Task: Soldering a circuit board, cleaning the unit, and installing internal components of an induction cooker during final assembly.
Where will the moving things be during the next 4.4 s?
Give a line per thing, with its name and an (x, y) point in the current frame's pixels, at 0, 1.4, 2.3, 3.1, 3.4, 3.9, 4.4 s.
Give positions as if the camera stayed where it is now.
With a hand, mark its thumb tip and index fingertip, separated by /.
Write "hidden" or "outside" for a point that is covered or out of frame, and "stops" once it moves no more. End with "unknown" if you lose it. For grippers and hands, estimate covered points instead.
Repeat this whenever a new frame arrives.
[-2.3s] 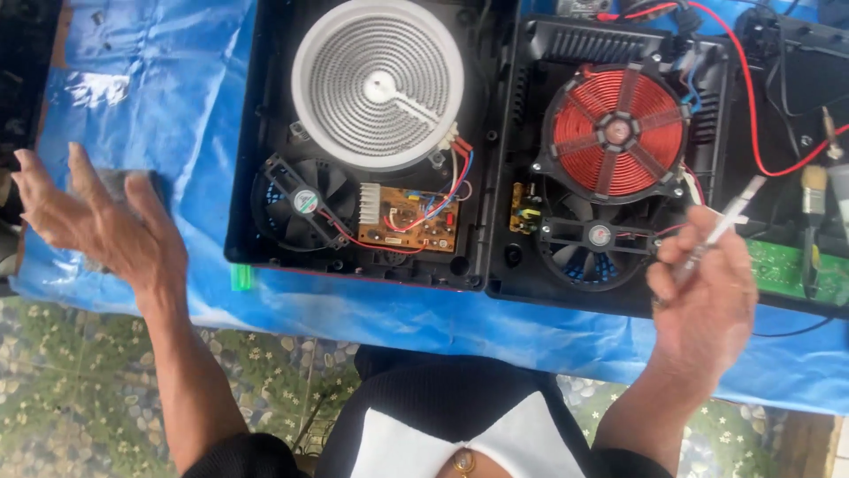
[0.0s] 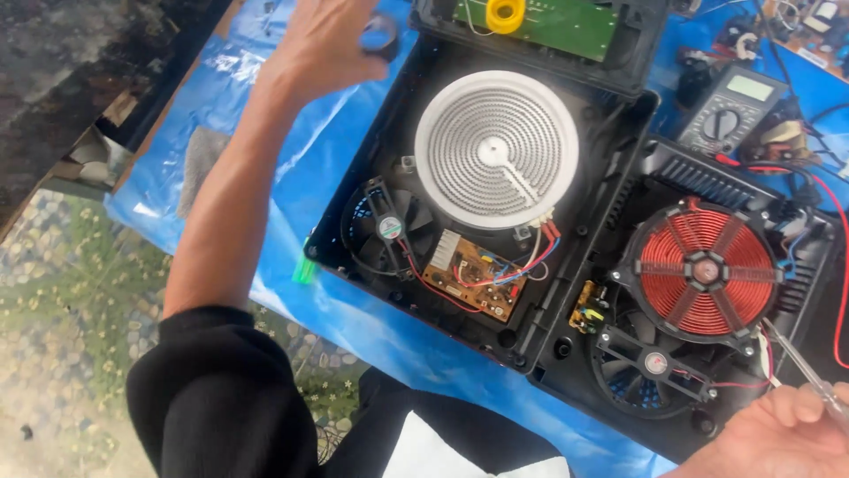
yellow solder wire spool: (504, 13) hidden (509, 95) (520, 183) (518, 190) (523, 233) (530, 271)
clear screwdriver with brass cap: (809, 372) (806, 392) (782, 306) (582, 247) (579, 256) (592, 256) (588, 271)
right hand: outside outside (763, 283)/(745, 291) (557, 244)/(560, 234) (563, 250)/(562, 244) (574, 244)/(573, 243) (580, 259)/(585, 262)

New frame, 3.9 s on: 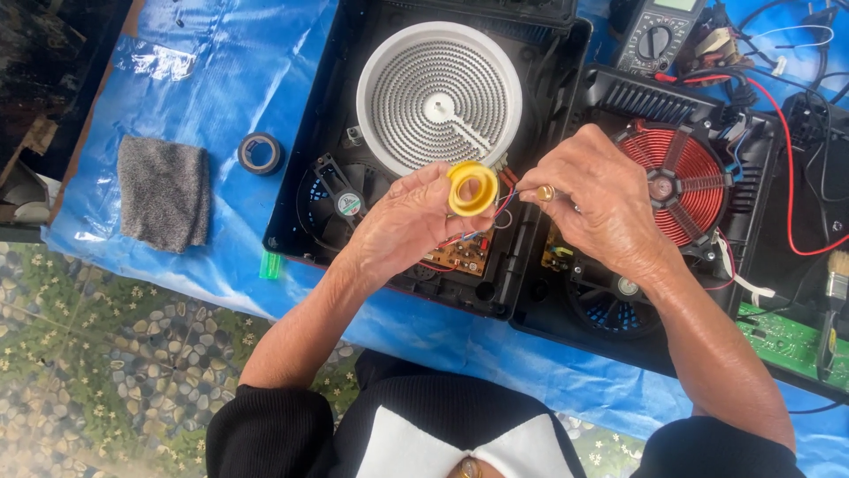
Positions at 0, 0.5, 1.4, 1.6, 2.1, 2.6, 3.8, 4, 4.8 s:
yellow solder wire spool: (471, 189) (487, 225) (490, 231) (497, 235) (498, 227) (490, 224) (416, 216) (376, 202) (239, 131)
clear screwdriver with brass cap: (536, 195) (536, 211) (556, 238) (548, 244) (548, 246) (550, 243) (707, 289) (765, 306) (791, 294)
left hand: (449, 176)/(468, 180) (481, 219)/(484, 229) (508, 247)/(494, 212) (514, 252)/(500, 216) (502, 247)/(495, 203) (493, 241)/(484, 203) (409, 233)/(400, 205) (371, 222)/(361, 200) (233, 138)/(224, 136)
right hand: (517, 187)/(516, 185) (526, 201)/(531, 203) (539, 230)/(544, 222) (517, 243)/(520, 224) (516, 228)/(512, 213) (524, 216)/(527, 218) (652, 241)/(658, 243) (763, 261)/(759, 266) (811, 305)/(770, 285)

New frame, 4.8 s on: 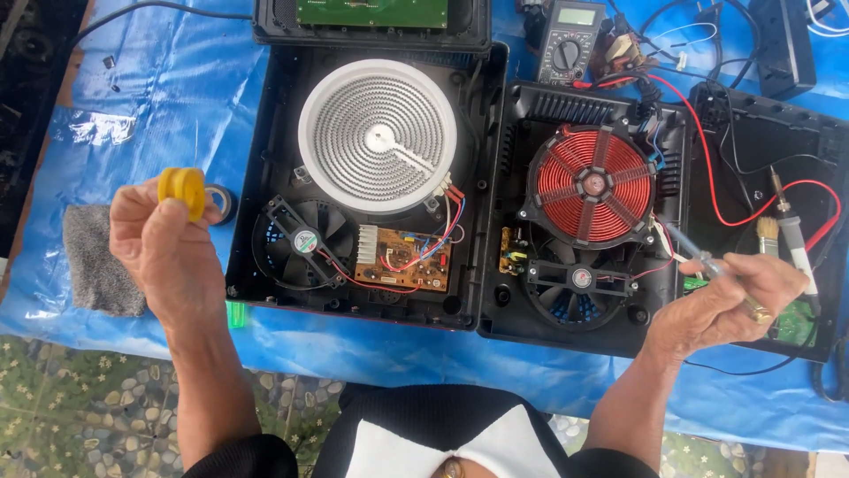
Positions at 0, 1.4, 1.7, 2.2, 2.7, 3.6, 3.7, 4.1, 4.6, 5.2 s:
yellow solder wire spool: (182, 194) (211, 123) (209, 138) (205, 150) (210, 155) (224, 160) stops
clear screwdriver with brass cap: (716, 270) (724, 256) (723, 255) (706, 245) (706, 251) (706, 257) (698, 258) (692, 277) (595, 255) (584, 247)
left hand: (177, 201)/(168, 200) (220, 134)/(203, 130) (221, 154)/(203, 128) (224, 156)/(198, 139) (231, 163)/(201, 145) (456, 298)/(445, 272) (495, 317)/(491, 298) (517, 324)/(515, 316) (517, 291)/(515, 278) (495, 239)/(499, 229)
right hand: (732, 277)/(700, 263) (751, 267)/(740, 269) (753, 268)/(717, 277) (739, 263)/(718, 270) (734, 259)/(717, 268) (733, 257)/(747, 268) (723, 258)/(737, 269) (720, 270)/(734, 264) (603, 263)/(609, 254) (592, 254)/(597, 244)

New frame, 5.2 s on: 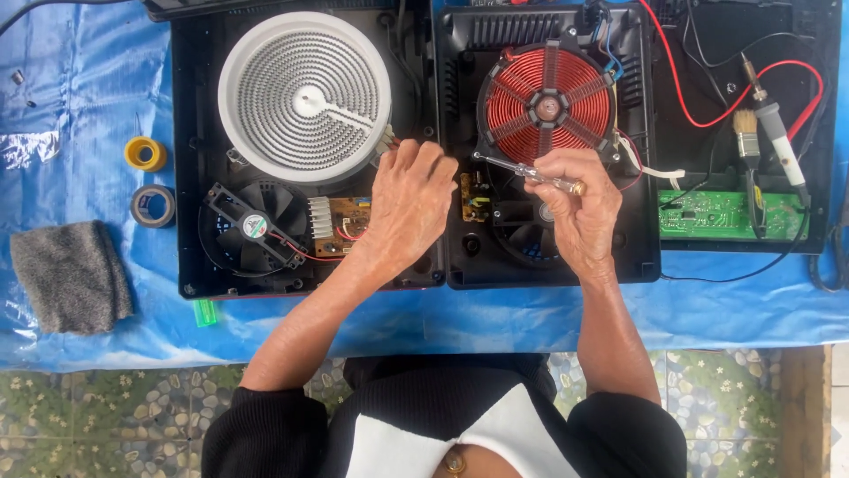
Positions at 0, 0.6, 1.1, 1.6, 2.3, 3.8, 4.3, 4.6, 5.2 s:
clear screwdriver with brass cap: (531, 173) (531, 140) (511, 119) (495, 128) (499, 126) (492, 117) (495, 124) (491, 121) (497, 124)
left hand: (447, 185)/(447, 173) (463, 159)/(471, 152) (484, 143)/(492, 134) (488, 142)/(489, 140) (492, 140)/(479, 147) (495, 141)/(469, 144) (490, 141)/(473, 144) (492, 140)/(466, 146) (487, 145)/(479, 147)
right hand: (540, 179)/(544, 168) (527, 134)/(542, 128) (492, 121)/(512, 110) (462, 135)/(489, 112) (471, 137)/(486, 124) (476, 118)/(479, 108) (480, 131)/(487, 108) (473, 120)/(479, 115) (472, 114)/(487, 107)

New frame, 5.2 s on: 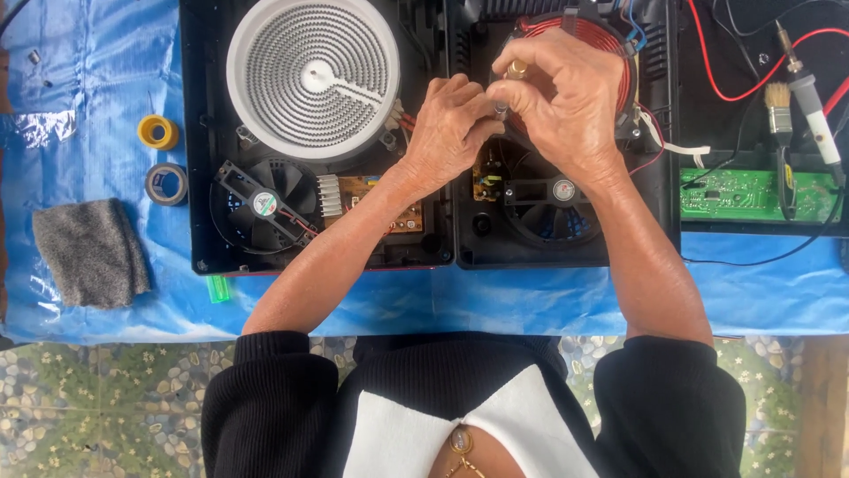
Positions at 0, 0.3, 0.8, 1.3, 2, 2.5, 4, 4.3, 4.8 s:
clear screwdriver with brass cap: (508, 90) (501, 85) (514, 105) (498, 92) (511, 91) (524, 88) (534, 161) (539, 160) (529, 168)
left hand: (499, 118)/(490, 120) (501, 114)/(481, 117) (508, 116)/(481, 124) (500, 111)/(486, 115) (505, 115)/(484, 119) (497, 116)/(482, 122) (489, 172)/(476, 173) (485, 178)/(473, 174) (478, 182)/(470, 176)
right hand: (481, 79)/(498, 72) (478, 89)/(479, 73) (501, 107)/(498, 81) (475, 86)/(495, 75) (484, 78)/(500, 55) (500, 77)/(514, 63) (534, 155)/(546, 143) (550, 142)/(558, 136) (535, 157)/(543, 152)

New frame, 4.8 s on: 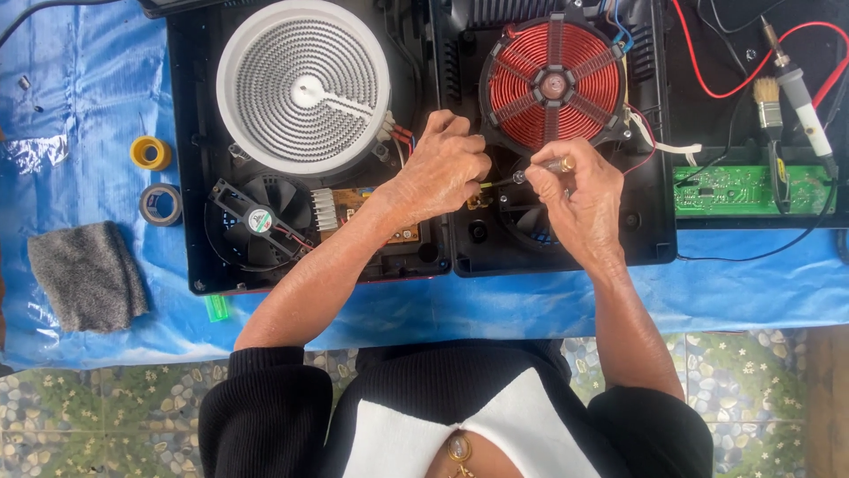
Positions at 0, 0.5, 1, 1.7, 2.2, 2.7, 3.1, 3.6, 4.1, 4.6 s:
clear screwdriver with brass cap: (527, 174) (546, 169) (545, 176) (545, 192) (537, 195) (532, 216) (527, 217) (568, 203) (559, 190) (548, 189)
left hand: (477, 188)/(468, 182) (477, 181)/(468, 179) (481, 179)/(469, 179) (476, 186)/(466, 184) (478, 207)/(465, 185) stops
right hand: (533, 162)/(540, 157) (560, 159)/(560, 158) (562, 165)/(564, 164) (563, 182)/(565, 182) (548, 188)/(554, 188) (539, 198)/(546, 200) (531, 201)/(539, 201) (576, 195)/(581, 195) (568, 183)/(577, 178) (554, 186)/(564, 179)

